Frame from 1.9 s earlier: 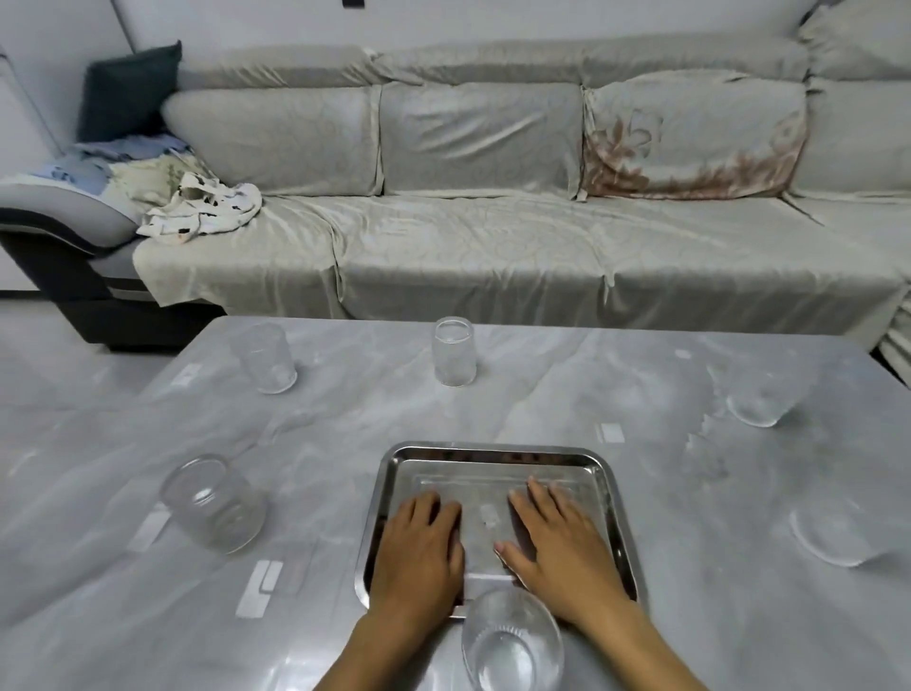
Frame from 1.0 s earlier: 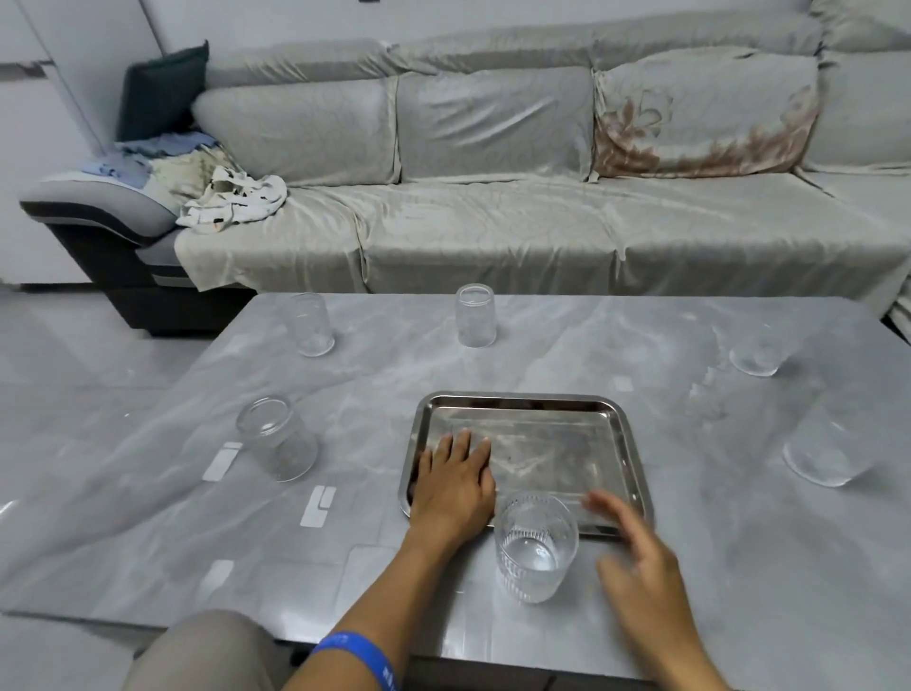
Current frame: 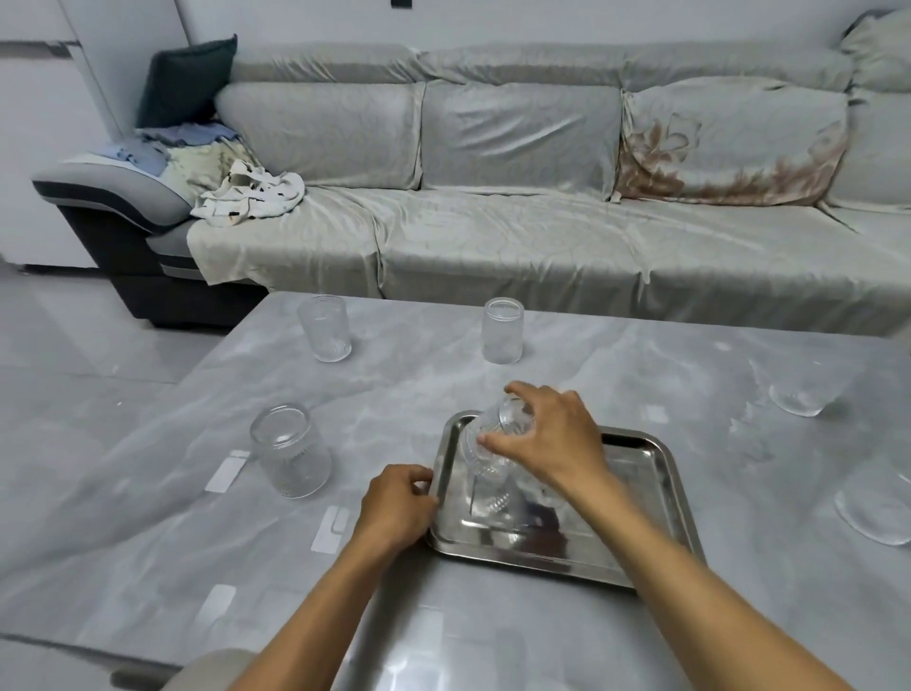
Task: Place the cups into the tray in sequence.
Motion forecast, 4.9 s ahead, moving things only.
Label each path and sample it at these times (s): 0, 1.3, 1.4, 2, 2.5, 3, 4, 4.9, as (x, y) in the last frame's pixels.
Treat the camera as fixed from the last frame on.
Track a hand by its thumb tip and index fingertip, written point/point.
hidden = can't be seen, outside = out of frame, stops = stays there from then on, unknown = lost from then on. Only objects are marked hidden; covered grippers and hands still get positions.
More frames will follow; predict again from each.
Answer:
ribbed clear glass cup: (498, 436) (485, 432) (485, 432) (568, 433) (550, 434) stops
ribbed clear glass cup: (290, 450) (279, 421) (342, 390) (492, 429) stops
ribbed clear glass cup: (880, 499) (880, 499) (880, 499) (880, 499) (880, 499) (815, 467) (664, 395) (607, 441)
left hand: (432, 501)/(445, 483) (333, 408)/(268, 392) (390, 397)/(317, 358) (500, 428)/(506, 404) (495, 431)/(502, 398) (655, 466)/(658, 397) (693, 424)/(640, 368) (528, 447)/(541, 394)
right hand: (476, 437)/(506, 386) (500, 458)/(518, 407) (474, 469)/(493, 398) (539, 453)/(581, 400) (521, 470)/(567, 409) (832, 465)/outside (716, 398)/(707, 359) (587, 457)/(636, 400)

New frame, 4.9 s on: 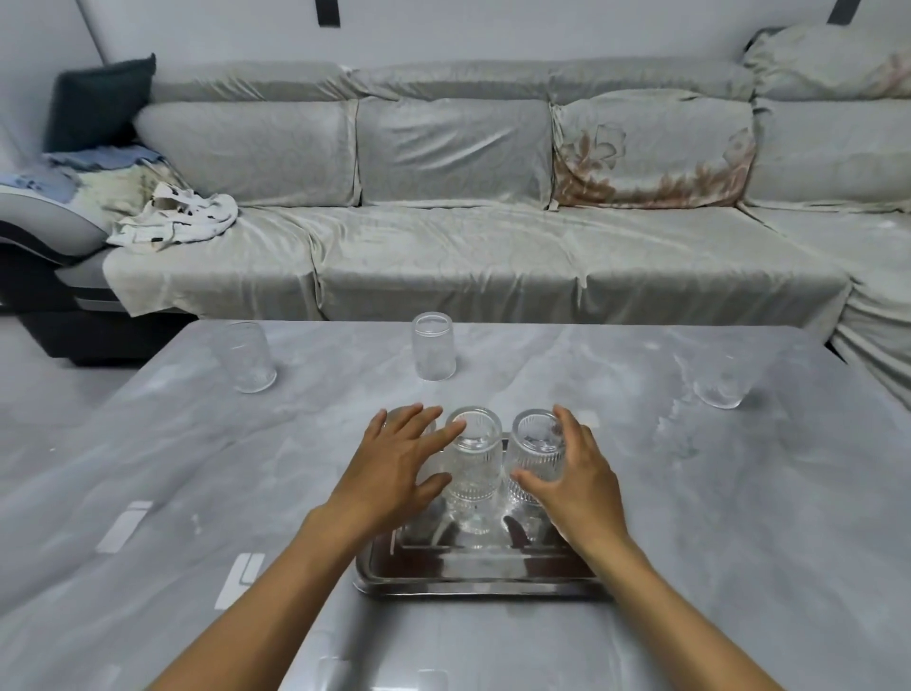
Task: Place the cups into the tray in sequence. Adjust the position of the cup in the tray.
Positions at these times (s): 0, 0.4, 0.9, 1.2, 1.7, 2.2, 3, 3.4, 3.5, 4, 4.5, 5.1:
ribbed clear glass cup: (727, 375) (727, 375) (727, 375) (727, 375) (727, 375) (713, 381) (401, 503) (406, 514) (402, 513) (401, 523) stops
ribbed clear glass cup: (246, 358) (246, 358) (246, 358) (246, 358) (246, 358) (246, 358) (246, 358) (246, 358) (246, 358) (246, 358) (251, 357) (447, 353)
left hand: (450, 468)/(460, 412) (439, 475)/(435, 407) (453, 589)/(465, 577) (460, 597)/(459, 582) (602, 422)/(595, 384) (564, 421)/(577, 397) (428, 539)/(394, 455) (419, 540)/(393, 465) (412, 538)/(387, 466) (373, 429)/(348, 399) (236, 379)/(238, 346) (424, 395)/(423, 387)
right hand: (512, 473)/(558, 409) (511, 490)/(564, 430) (520, 594)/(524, 583) (514, 599)/(522, 587) (722, 405)/(733, 364) (718, 372)/(724, 377) (510, 432)/(514, 388) (497, 471)/(490, 434) (497, 475)/(488, 440) (472, 420)/(464, 391) (355, 418)/(342, 397) (464, 327)/(439, 360)

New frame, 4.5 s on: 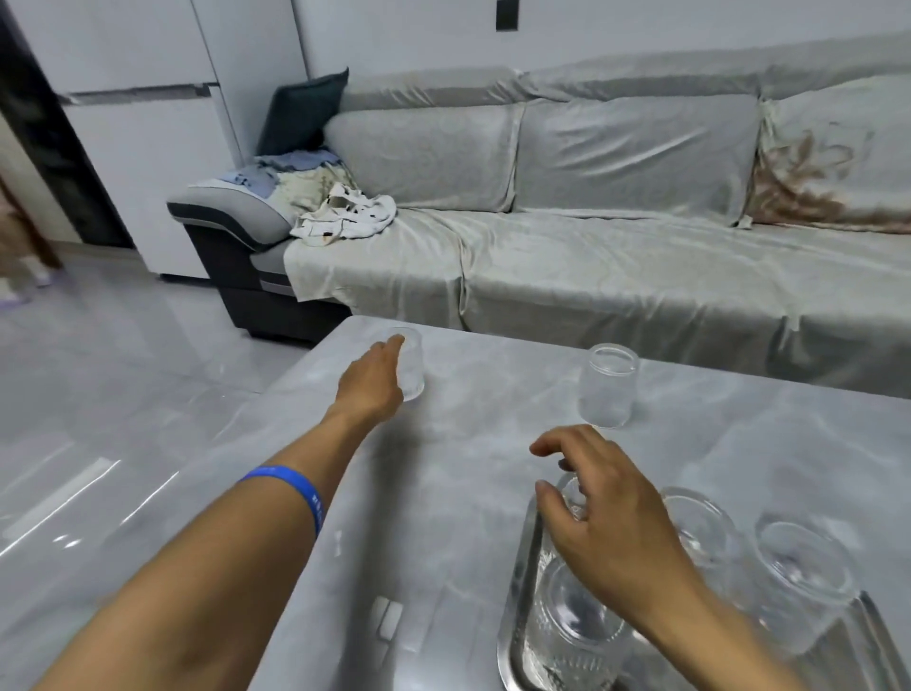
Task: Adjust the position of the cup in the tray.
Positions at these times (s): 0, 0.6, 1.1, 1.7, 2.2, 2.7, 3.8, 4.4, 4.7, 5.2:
ribbed clear glass cup: (576, 623) (576, 623) (576, 623) (576, 623) (576, 623) (576, 623) (576, 623) (587, 634) (595, 641) (606, 658)
ribbed clear glass cup: (404, 365) (688, 425) (740, 653) (685, 657) stops
ribbed clear glass cup: (608, 385) (608, 385) (608, 385) (608, 385) (608, 385) (617, 390) outside outside outside outside
left hand: (391, 388)/(396, 352) (684, 500)/(682, 486) (615, 611)/(626, 588) (614, 620)/(620, 607) (607, 457)/(609, 439) (617, 395)/(619, 349) (837, 616)/(795, 562) (619, 645)/(592, 585) (629, 653)/(594, 581) (624, 647)/(589, 572)
right hand: (539, 483)/(530, 453) (745, 400)/(680, 434) outside/(762, 610) outside/(699, 613) (736, 531)/(776, 487) (742, 493)/(757, 464) outside outside/(858, 658) outside/(826, 655) outside/(836, 620)

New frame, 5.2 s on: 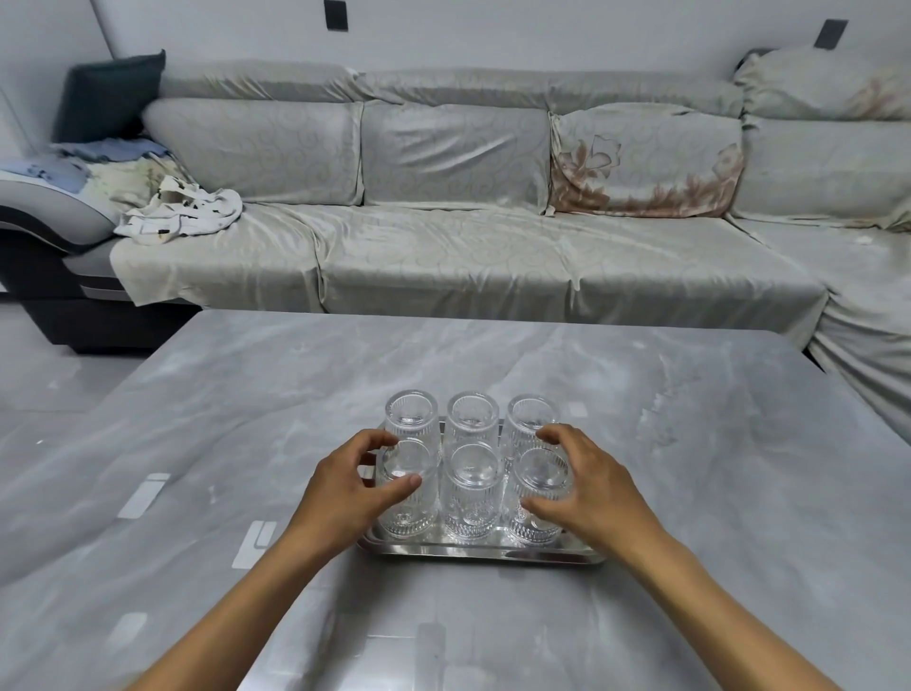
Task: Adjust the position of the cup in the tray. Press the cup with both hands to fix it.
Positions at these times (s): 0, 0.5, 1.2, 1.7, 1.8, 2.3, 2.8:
left hand: (420, 479)/(400, 444) (417, 476)/(396, 439) (375, 406)/(412, 423) (491, 495)/(483, 397) (491, 498)/(480, 407) (487, 498)/(478, 404) (400, 502)/(408, 407)
right hand: (522, 502)/(534, 435) (514, 503)/(532, 435) (569, 413)/(527, 427) (498, 517)/(506, 401) (489, 513)/(501, 406) (500, 517)/(508, 407) (546, 511)/(533, 413)

